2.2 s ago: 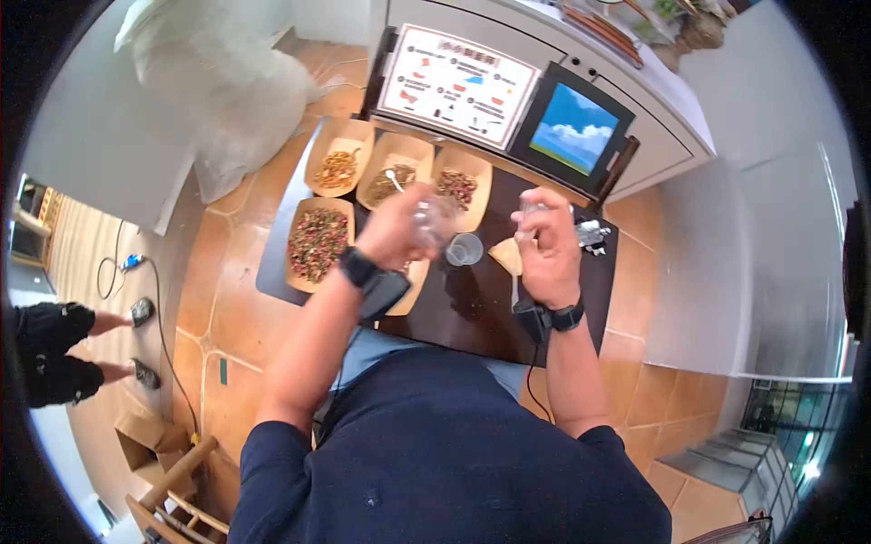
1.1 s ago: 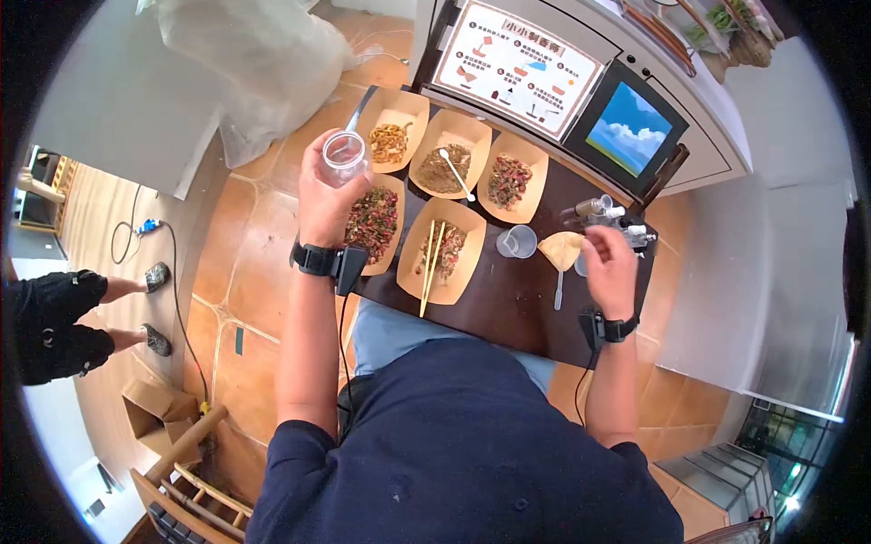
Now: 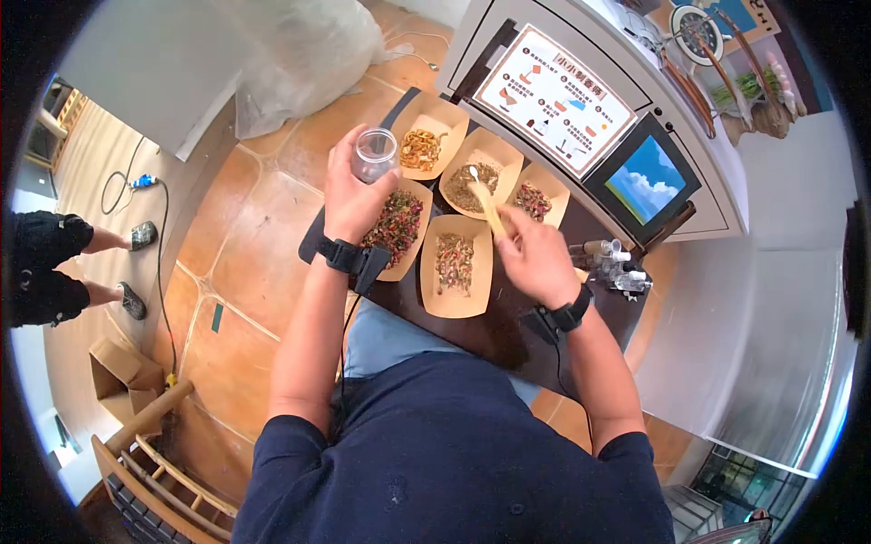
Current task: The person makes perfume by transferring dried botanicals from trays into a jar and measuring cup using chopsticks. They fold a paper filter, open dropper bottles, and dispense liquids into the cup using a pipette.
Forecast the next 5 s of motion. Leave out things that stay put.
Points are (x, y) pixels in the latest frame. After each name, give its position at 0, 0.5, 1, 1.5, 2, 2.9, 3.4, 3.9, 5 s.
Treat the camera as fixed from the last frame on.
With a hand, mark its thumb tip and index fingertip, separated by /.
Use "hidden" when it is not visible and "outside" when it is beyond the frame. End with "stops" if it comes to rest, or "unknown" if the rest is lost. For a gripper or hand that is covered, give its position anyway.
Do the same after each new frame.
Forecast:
small clear jar: (374, 155) (376, 163) (371, 162) (379, 161) (396, 147) (377, 145) (373, 145) (371, 146) (367, 155)
bamboo chopstick tongs: (490, 212) (454, 142) (445, 140) (454, 138) (475, 130) (486, 130) (501, 159) (545, 171) (455, 208)
left hand: (389, 172)/(363, 131) (392, 182)/(370, 138) (387, 181)/(362, 139) (393, 179)/(368, 136) (410, 166)/(386, 123) (396, 165)/(374, 123) (392, 162)/(371, 120) (393, 164)/(366, 123) (384, 173)/(364, 137)
right hand: (506, 237)/(502, 214) (476, 148)/(474, 146) (470, 144)/(468, 142) (475, 145)/(475, 144) (492, 139)/(490, 136) (505, 140)/(505, 133) (516, 170)/(519, 163) (557, 184)/(559, 175) (474, 217)/(476, 209)

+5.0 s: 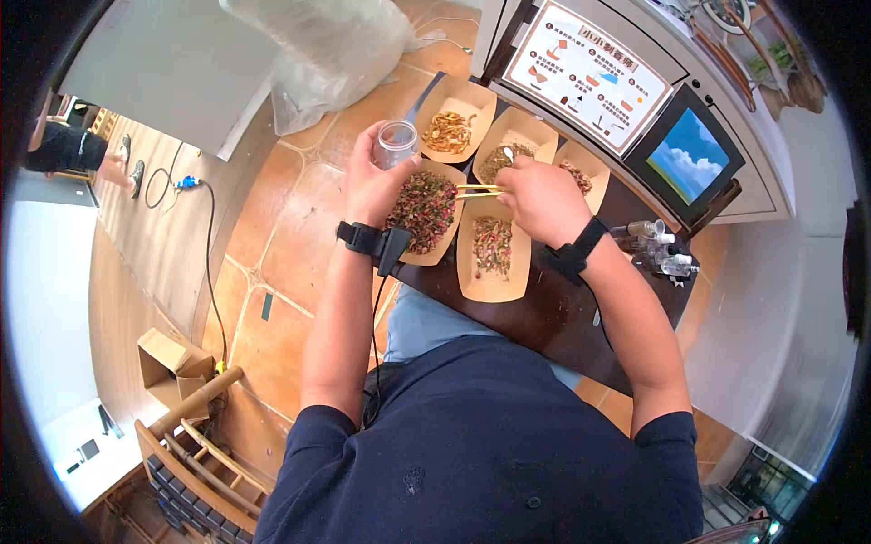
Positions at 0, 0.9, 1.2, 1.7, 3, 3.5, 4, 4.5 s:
bamboo chopstick tongs: (485, 190) (457, 210) (469, 196) (457, 189) (449, 205) (458, 191) (457, 180) (439, 188)
right hand: (506, 199)/(508, 191) (484, 214)/(485, 210) (487, 202)/(491, 197) (477, 196)/(480, 188) (474, 209)/(474, 204) (483, 201)/(486, 197) (481, 191)/(487, 188) (469, 197)/(469, 193)

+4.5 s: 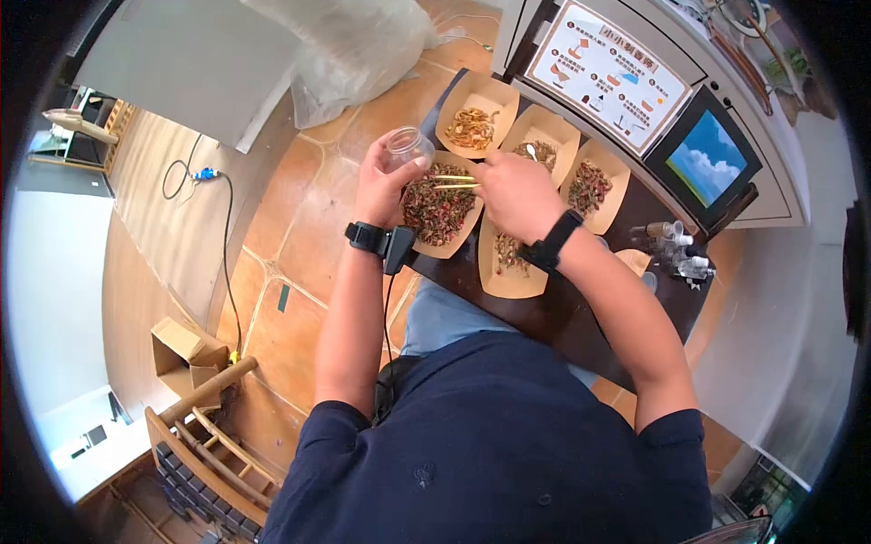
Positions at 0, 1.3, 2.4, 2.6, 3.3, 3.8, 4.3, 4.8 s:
small clear jar: (408, 148) (412, 148) (413, 150) (411, 150) (417, 157) (415, 158) (415, 159) (419, 166)
bamboo chopstick tongs: (463, 182) (461, 215) (482, 197) (488, 192) (484, 208) (480, 212) (480, 200) (491, 193)
left hand: (422, 161)/(405, 131) (426, 161)/(410, 132) (428, 161)/(411, 132) (426, 162)/(408, 132) (432, 175)/(415, 138) (431, 176)/(413, 139) (431, 178)/(414, 140) (430, 189)/(419, 141)
right hand: (493, 193)/(493, 188) (494, 215)/(491, 212) (508, 207)/(511, 204) (510, 202)/(515, 201) (511, 216)/(512, 212) (501, 216)/(506, 212) (507, 212)/(509, 207) (509, 202)/(519, 204)

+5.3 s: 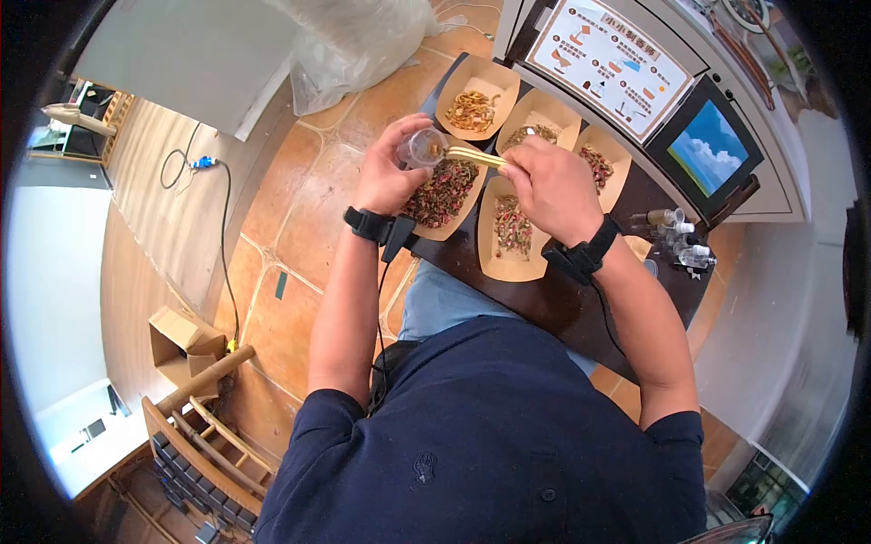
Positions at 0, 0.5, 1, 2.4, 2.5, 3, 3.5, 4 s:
small clear jar: (423, 150) (440, 145) (464, 138) (511, 155) (514, 156) (523, 170) (499, 155) (489, 150)
bamboo chopstick tongs: (485, 159) (539, 118) (623, 156) (636, 181) (637, 180) (593, 175) (584, 207) (556, 219)
left hand: (429, 174)/(430, 123) (449, 175)/(446, 123) (476, 163)/(464, 111) (519, 181)/(512, 128) (522, 182)/(515, 130) (526, 199)/(531, 144) (508, 184)/(503, 131) (503, 174)/(489, 125)
right hand: (506, 170)/(514, 171) (561, 138)/(563, 135) (632, 171)/(637, 166) (647, 195)/(646, 194) (648, 195)/(646, 192) (609, 192)/(607, 189) (601, 220)/(601, 218) (578, 233)/(577, 230)

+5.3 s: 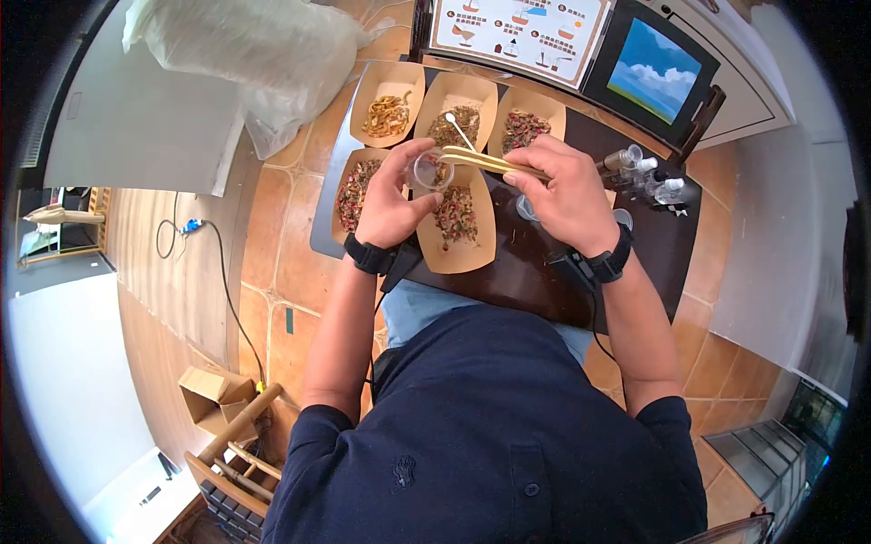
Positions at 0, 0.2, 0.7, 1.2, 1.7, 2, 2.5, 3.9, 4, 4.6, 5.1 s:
small clear jar: (430, 173) (432, 173) (412, 158) (416, 158) (405, 157) (409, 158) (412, 156) (404, 159) (406, 158) (400, 161) (394, 159)
bamboo chopstick tongs: (490, 163) (492, 161) (570, 157) (606, 210) (609, 208) (620, 206) (646, 231) (644, 223) stops
small white spoon: (461, 133) (461, 133) (461, 133) (461, 133) (461, 133) (461, 133) (461, 133) (456, 124) (457, 124) (463, 130) (475, 113)
left hand: (437, 201)/(429, 142) (438, 201)/(430, 142) (430, 183)/(410, 135) (437, 179)/(412, 137) (426, 177)/(397, 135) (425, 180)/(402, 137) (429, 178)/(406, 135) (426, 181)/(401, 133) (426, 181)/(401, 132) (422, 184)/(396, 136) (418, 179)/(389, 132)
right hand: (513, 177)/(511, 165) (517, 177)/(516, 162) (576, 175)/(576, 161) (614, 228)/(617, 220) (613, 226)/(617, 220) (619, 228)/(623, 224) (643, 244)/(651, 251) (475, 155)/(475, 153) (480, 163)/(477, 150) (487, 141)/(486, 137) (504, 102)/(498, 103)

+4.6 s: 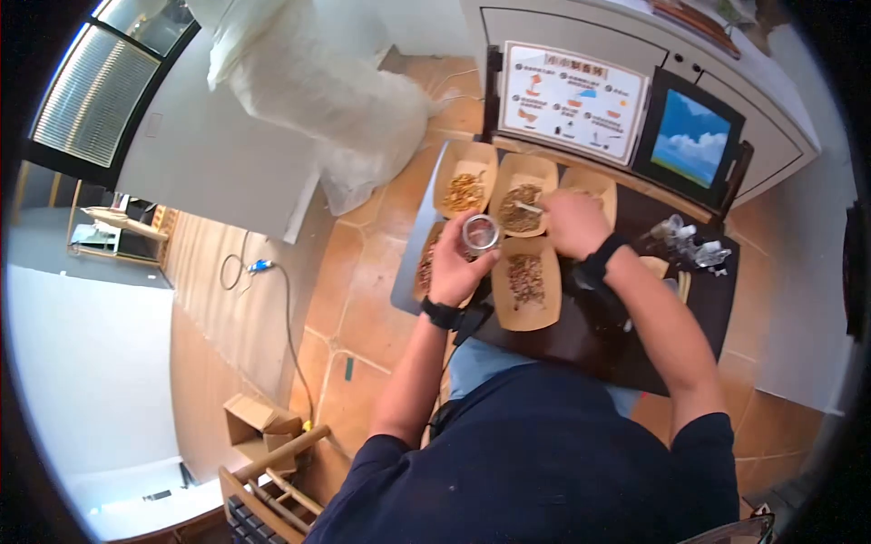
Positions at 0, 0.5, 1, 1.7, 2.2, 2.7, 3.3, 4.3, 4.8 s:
small clear jar: (479, 234) (475, 233) (472, 232) (472, 232) (477, 229) (481, 229) (486, 210) (476, 219) (496, 213)
small white spoon: (531, 208) (541, 193) (535, 198) (537, 205) (540, 192) (535, 192) (549, 196) (537, 203) (535, 188)
left hand: (497, 255)/(476, 212) (494, 251)/(471, 209) (491, 249)/(468, 208) (490, 249)/(467, 208) (491, 244)/(470, 207) (491, 245)/(476, 204) (503, 230)/(481, 190) (494, 233)/(472, 200) (508, 230)/(485, 193)
right hand: (551, 219)/(550, 215) (565, 184)/(560, 185) (551, 188)/(550, 187) (554, 193)/(551, 198) (567, 181)/(562, 184) (563, 181)/(557, 183) (568, 181)/(564, 186) (561, 187)/(554, 193) (565, 172)/(556, 175)

